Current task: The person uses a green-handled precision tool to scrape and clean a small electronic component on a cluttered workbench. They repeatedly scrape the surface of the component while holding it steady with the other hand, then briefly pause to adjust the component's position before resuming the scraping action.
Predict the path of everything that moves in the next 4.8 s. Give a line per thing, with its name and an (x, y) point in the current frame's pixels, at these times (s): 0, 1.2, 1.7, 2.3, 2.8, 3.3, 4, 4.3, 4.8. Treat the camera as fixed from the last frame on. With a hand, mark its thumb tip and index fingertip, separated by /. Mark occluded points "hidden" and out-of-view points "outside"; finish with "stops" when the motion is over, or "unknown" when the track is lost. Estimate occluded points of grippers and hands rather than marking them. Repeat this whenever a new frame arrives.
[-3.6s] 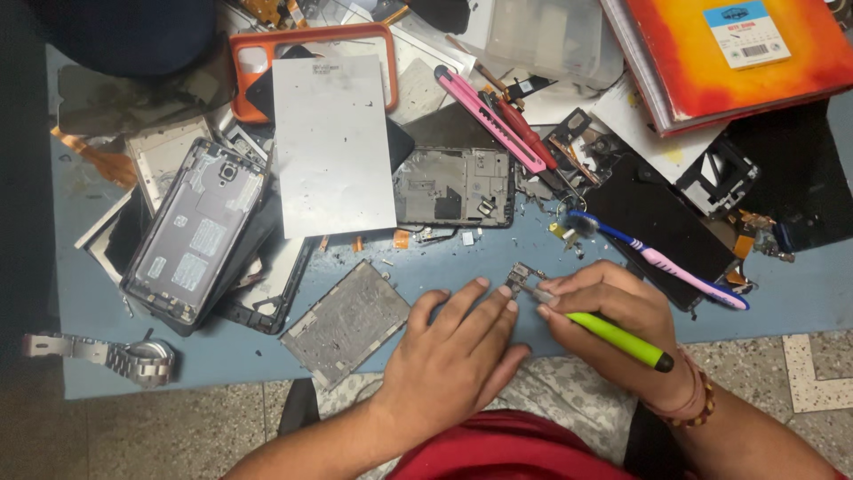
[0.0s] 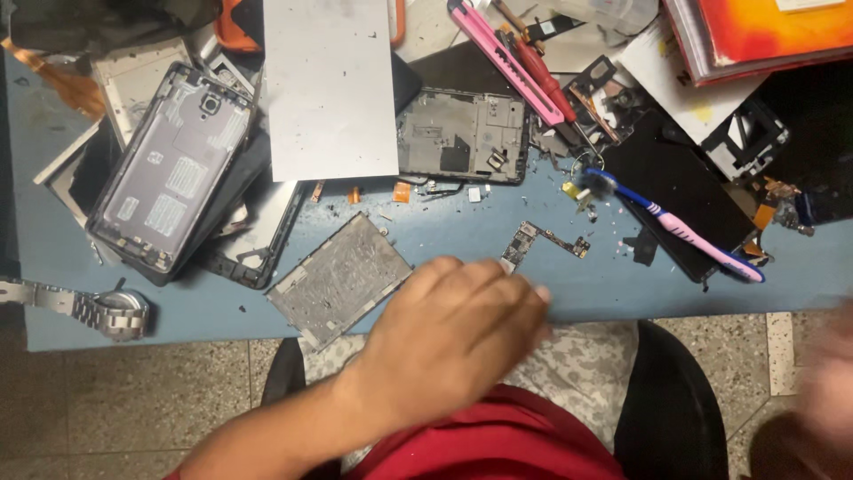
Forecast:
left hand: (545, 333)/(545, 292) (514, 301)/(508, 263) (514, 299)/(507, 262) (511, 300)/(506, 263) (516, 304)/(508, 266) (523, 314)/(510, 265) stops

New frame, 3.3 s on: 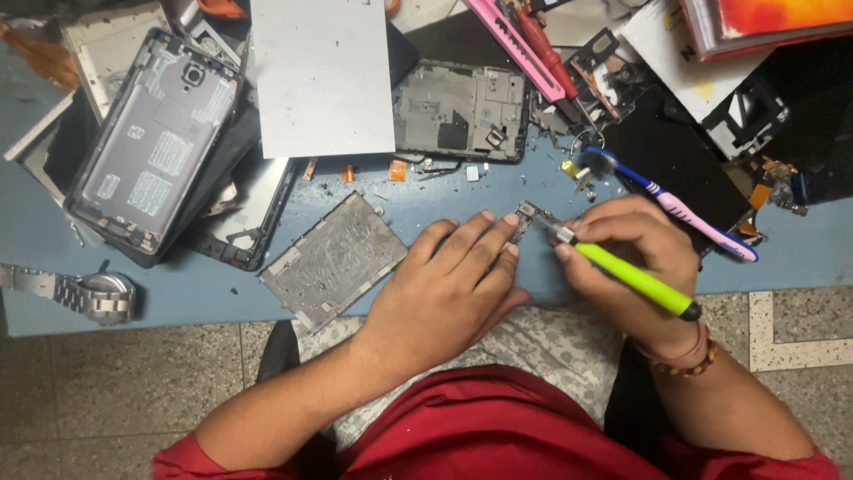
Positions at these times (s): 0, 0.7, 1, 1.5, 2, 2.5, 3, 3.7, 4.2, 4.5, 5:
left hand: (521, 299)/(508, 250) (519, 297)/(507, 246) (518, 297)/(508, 246) (518, 295)/(506, 249) (517, 297)/(507, 250) (517, 297)/(507, 248) (516, 298)/(505, 249) (517, 297)/(505, 249) (517, 296)/(508, 250) (522, 300)/(514, 247) (519, 330)/(515, 247)
right hand: (562, 252)/(576, 239) (556, 257)/(571, 251) (557, 256)/(572, 252) (557, 256)/(570, 250) (559, 260)/(570, 253) (558, 262)/(569, 254) (557, 262)/(569, 254) (558, 260)/(570, 252) (563, 260)/(575, 249) (558, 264)/(570, 254) (561, 267)/(572, 258)

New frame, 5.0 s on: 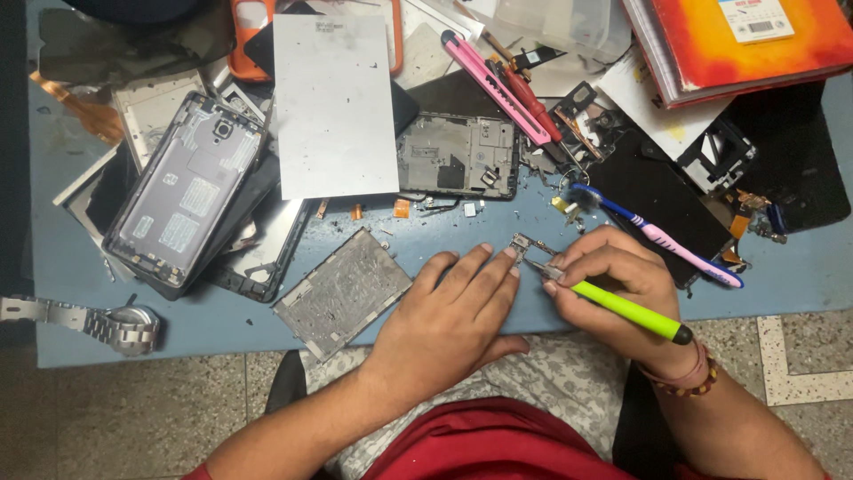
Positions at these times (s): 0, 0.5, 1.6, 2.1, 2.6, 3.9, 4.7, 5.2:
green-handled precision knife: (610, 301) (610, 306) (605, 303) (604, 303) (600, 305) stops
right hand: (555, 290)/(565, 282) (552, 298)/(563, 290) (550, 294)/(559, 286) (548, 295)/(558, 286) (547, 299)/(555, 289) stops

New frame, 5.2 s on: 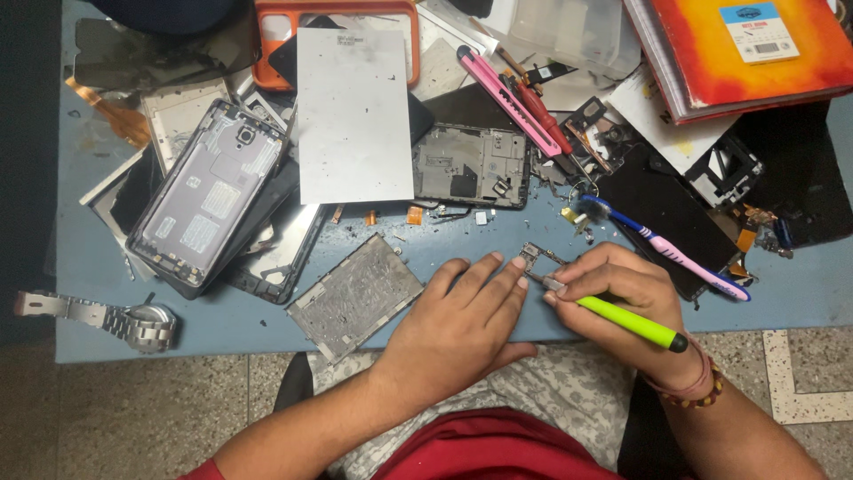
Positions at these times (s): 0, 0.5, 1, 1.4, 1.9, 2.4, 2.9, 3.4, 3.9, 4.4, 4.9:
green-handled precision knife: (609, 311) (608, 312) (608, 311) (586, 345) (576, 356) (575, 350) (597, 325) (601, 324) (606, 321) outside outside
small L-shaped circuit board: (529, 253) (528, 254) (529, 253) (529, 255) (528, 264) (526, 260) (525, 254) (526, 253) (527, 258) (523, 265) (518, 269)
right hand: (557, 304)/(563, 294) (556, 305)/(562, 295) (556, 306)/(561, 295) (539, 323)/(548, 313) (537, 334)/(543, 323) (536, 324)/(542, 319) (548, 310)/(555, 300) (550, 311)/(557, 300) (549, 309)/(565, 298) (371, 461)/(365, 435) outside

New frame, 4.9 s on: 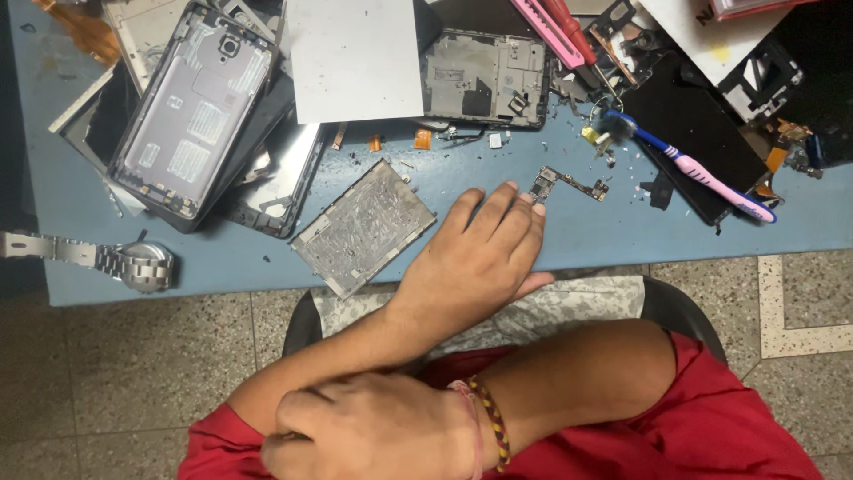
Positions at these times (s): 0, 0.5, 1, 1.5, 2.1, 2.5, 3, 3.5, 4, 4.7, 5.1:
green-handled precision knife: (382, 399) (356, 397) (345, 378) (370, 319) (392, 284) (444, 262) (681, 182) (662, 211) (660, 216) (671, 222) (672, 221)
small L-shaped circuit board: (544, 183) (545, 186) (544, 185) (546, 186) (549, 184) (548, 181) (558, 172) (565, 171) (571, 172) (574, 184) (570, 191)
grey rectangular metal plate: (363, 228) (363, 228) (368, 236) (369, 233) (362, 203) (363, 192) (378, 185) stops
left hand: (545, 279)/(534, 207) (546, 282)/(536, 212) (544, 281)/(536, 210) (544, 285)/(540, 211) (547, 281)/(542, 207) (533, 275)/(526, 216) (559, 267)/(548, 198) (560, 266)/(549, 198) (562, 272)/(549, 200) (570, 271)/(541, 188) (570, 268)/(536, 183)
right hand: (313, 467)/(309, 444) (342, 405)/(348, 387) (349, 408)/(342, 374) (354, 347)/(366, 315) (420, 207)/(440, 175) (429, 254)/(409, 218) (628, 179)/(632, 182) (589, 208)/(608, 195) (592, 210)/(607, 202) stops

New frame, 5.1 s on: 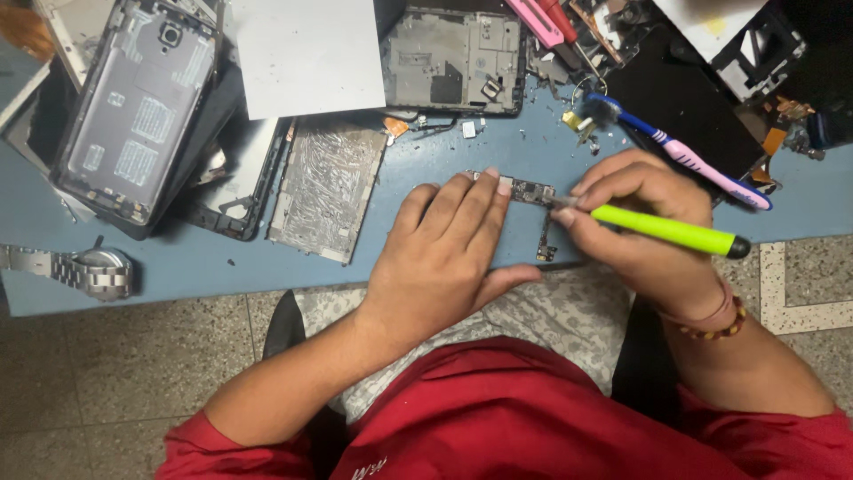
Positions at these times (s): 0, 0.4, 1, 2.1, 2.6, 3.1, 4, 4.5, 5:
green-handled precision knife: (646, 224) (627, 221) (622, 225) (614, 227) (611, 234) (606, 249) (624, 215) (640, 206) (633, 201)
right hand: (565, 216)/(581, 205) (559, 216)/(575, 202) (554, 213)/(574, 202) (550, 214)/(569, 203) (548, 220)/(564, 210) (544, 227)/(563, 218) (558, 209)/(580, 202) (573, 201)/(595, 186) (565, 200)/(588, 191)

